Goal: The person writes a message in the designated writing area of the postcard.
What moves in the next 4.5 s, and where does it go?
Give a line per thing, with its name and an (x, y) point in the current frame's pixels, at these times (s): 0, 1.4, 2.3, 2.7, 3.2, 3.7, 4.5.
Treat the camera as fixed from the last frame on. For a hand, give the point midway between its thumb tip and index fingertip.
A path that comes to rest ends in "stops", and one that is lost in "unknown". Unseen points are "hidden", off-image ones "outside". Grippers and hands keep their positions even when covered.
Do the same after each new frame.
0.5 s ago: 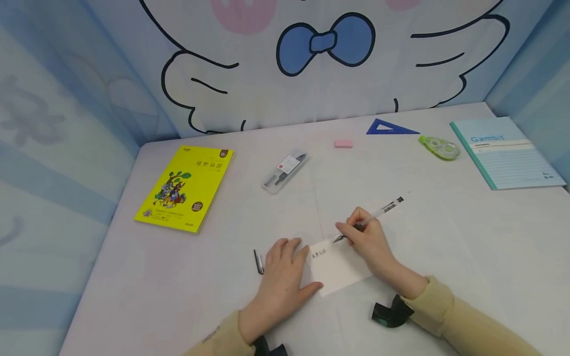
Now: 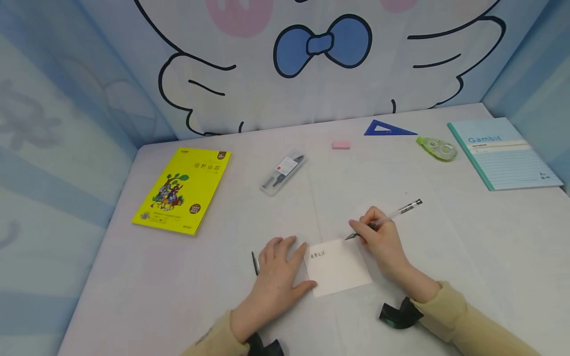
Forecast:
clear pen with black grip: (384, 220) (402, 223) (393, 226) (371, 237) (363, 241) (358, 244) (353, 247)
clear pen cap with black clip: (256, 263) (259, 260) (289, 258) (306, 262) (311, 265) (315, 267) (317, 267)
left hand: (312, 262) (261, 265) (289, 263) (304, 267) (312, 269) (316, 269) (321, 267)
right hand: (357, 224) (373, 228) (363, 230) (344, 245) (337, 250) (332, 253) (333, 260)

